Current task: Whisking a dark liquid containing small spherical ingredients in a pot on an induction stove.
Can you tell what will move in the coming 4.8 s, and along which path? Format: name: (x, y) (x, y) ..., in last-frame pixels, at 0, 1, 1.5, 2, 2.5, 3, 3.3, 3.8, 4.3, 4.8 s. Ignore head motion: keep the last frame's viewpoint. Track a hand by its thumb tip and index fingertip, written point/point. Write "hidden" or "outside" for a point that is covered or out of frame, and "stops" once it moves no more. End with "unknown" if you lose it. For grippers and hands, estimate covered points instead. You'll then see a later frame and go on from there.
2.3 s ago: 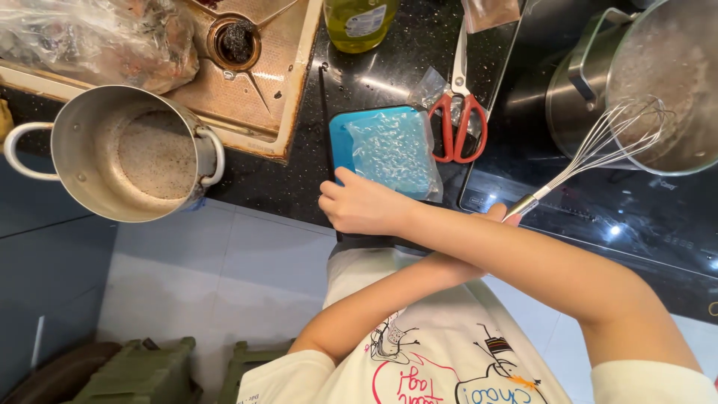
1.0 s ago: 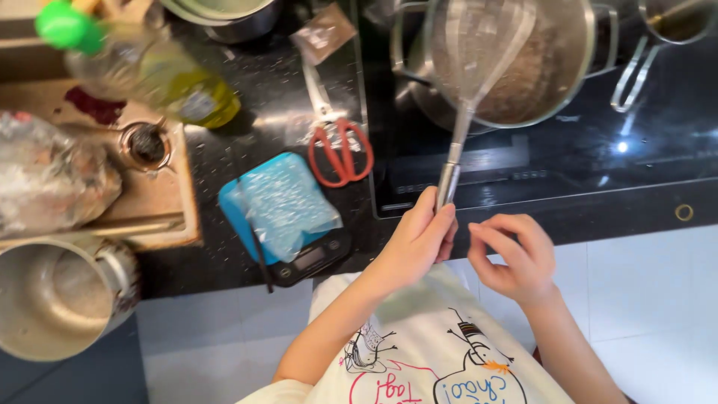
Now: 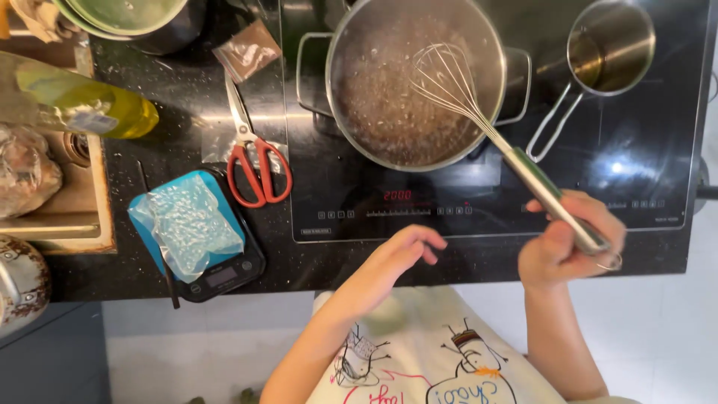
steel balloon whisk: (501, 146) (549, 138) (492, 97) (509, 145) (545, 131) (513, 155) (529, 119) (482, 119) (525, 109) (474, 64)
left hand: (419, 250)/(438, 247) (405, 255)/(415, 248) (403, 256)/(409, 248) (401, 254)/(405, 247) (401, 254)/(403, 246) (400, 255)/(401, 246) stops
right hand: (563, 226)/(580, 205) (639, 194)/(639, 181) (569, 115)/(567, 110) (598, 165)/(591, 157) (622, 161)/(622, 152) (601, 161)/(595, 161) (605, 133)/(605, 124) (540, 127)/(545, 117) (610, 127)/(606, 122) (515, 69)/(514, 61)

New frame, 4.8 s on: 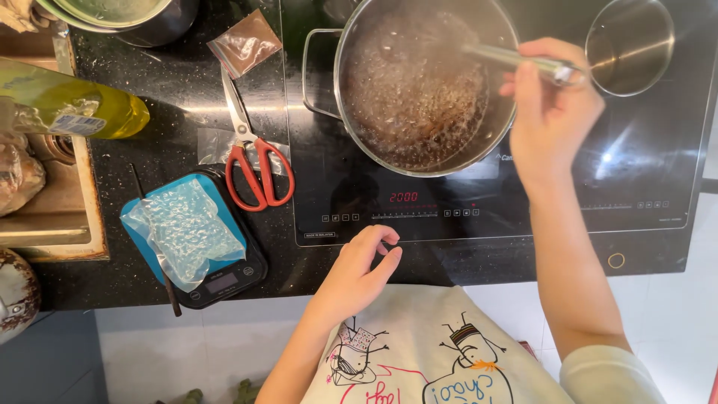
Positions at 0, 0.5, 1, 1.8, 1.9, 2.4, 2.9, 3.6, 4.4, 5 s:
steel balloon whisk: (482, 52) (467, 132) (503, 77) (491, 106) (513, 92) (538, 111) (499, 123) (533, 121) (483, 124) (507, 112)
right hand: (527, 58)/(527, 49) (519, 125)/(516, 122) (534, 84)/(540, 77) (547, 96)/(543, 91) (555, 93)/(555, 85) (633, 138)/(629, 131) (580, 148)/(572, 143) (634, 153)/(617, 146) (553, 147)/(550, 142) (556, 142)/(554, 138)

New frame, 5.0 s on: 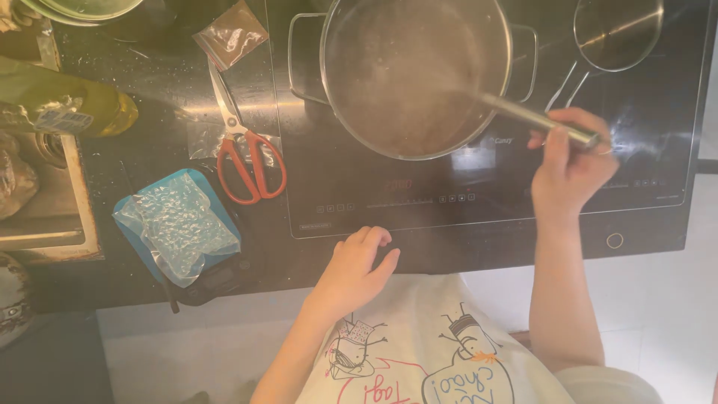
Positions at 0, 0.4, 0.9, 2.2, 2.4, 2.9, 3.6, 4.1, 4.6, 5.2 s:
steel balloon whisk: (499, 103) (480, 122) (471, 111) (520, 74) (520, 72) (502, 80) (526, 69) (487, 95) (475, 111) (488, 106)
left hand: (395, 255)/(387, 244) (397, 257)/(389, 245) (402, 266)/(394, 252) (397, 268)/(388, 256) (403, 268)/(393, 256) (404, 265)/(394, 255) (419, 266)/(407, 255) (427, 258)/(419, 252) (398, 249)/(396, 243) (323, 241)/(322, 235)
right hand: (549, 131)/(547, 126) (541, 133)/(542, 124) (527, 123)/(525, 113) (605, 88)/(594, 83) (613, 82)/(599, 79) (591, 66)/(573, 67) (636, 71)/(610, 71) (569, 139)/(566, 143) (545, 164)/(539, 167) (547, 174)/(535, 169)

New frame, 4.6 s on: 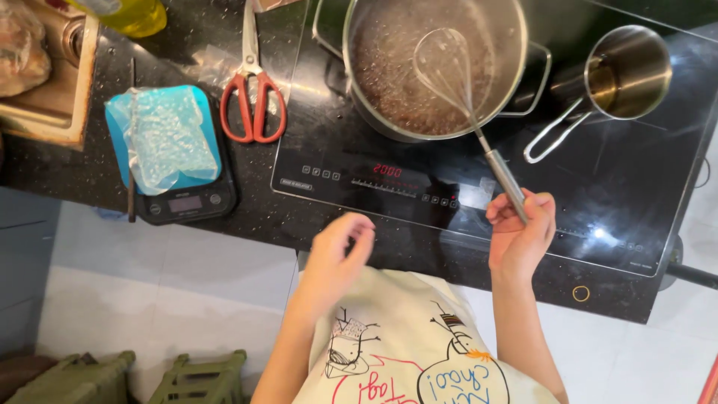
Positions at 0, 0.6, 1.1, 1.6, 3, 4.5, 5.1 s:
steel balloon whisk: (478, 132) (491, 131) (511, 146) (501, 122) (541, 120) (496, 133) (492, 61)
left hand: (370, 234)/(370, 229) (303, 203)/(304, 199) (328, 202)/(330, 199) (329, 201)/(331, 198) (332, 201)/(333, 199) stops
right hand: (530, 198)/(524, 200) (529, 207)/(519, 200) (578, 198)/(573, 186) (547, 170)/(540, 162) (604, 174)/(618, 161) (552, 119)/(553, 121) (529, 86)/(531, 75)

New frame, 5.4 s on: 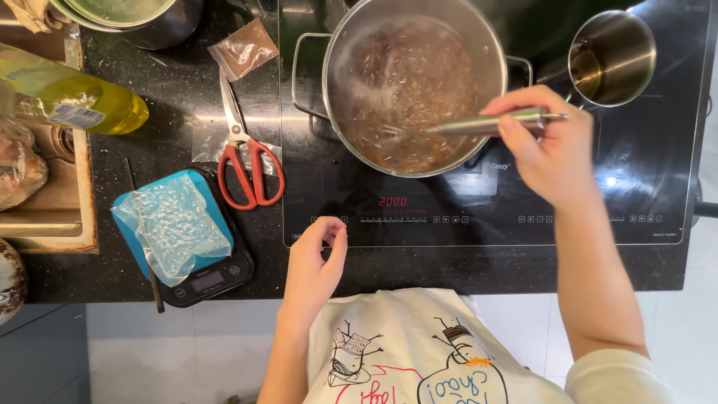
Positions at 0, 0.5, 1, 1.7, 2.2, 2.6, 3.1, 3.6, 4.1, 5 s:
steel balloon whisk: (458, 127) (474, 75) (518, 102) (496, 127) (442, 115) (509, 88) (456, 133) (449, 84) (509, 82) (435, 92)
right hand: (501, 116)/(498, 111) (508, 94)/(511, 84) (555, 90)/(557, 90) (544, 112)/(544, 109) (487, 125)/(483, 108) (539, 96)/(544, 91) (501, 133)/(494, 121) (485, 101)/(485, 86) (537, 89)/(541, 83) (461, 121)/(456, 102)

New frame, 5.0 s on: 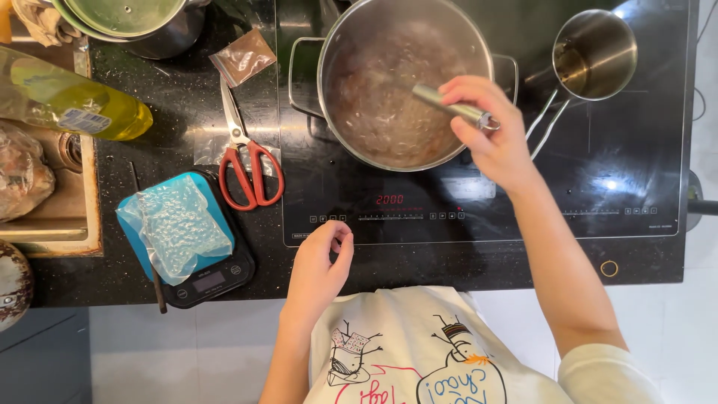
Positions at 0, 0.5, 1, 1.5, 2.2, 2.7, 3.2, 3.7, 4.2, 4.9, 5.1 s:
steel balloon whisk: (429, 95) (478, 86) (475, 135) (496, 119) (491, 142) (441, 160) (446, 157) (450, 156) (454, 153) stops
right hand: (454, 123)/(449, 105) (493, 99)/(494, 90) (506, 129)/(501, 125) (559, 148)/(558, 130) (565, 185)/(559, 183) (487, 221)/(489, 194) (472, 212)/(469, 207) (470, 213)/(484, 206) (472, 212)/(487, 207) (488, 211)/(479, 204) (491, 211)/(480, 204)

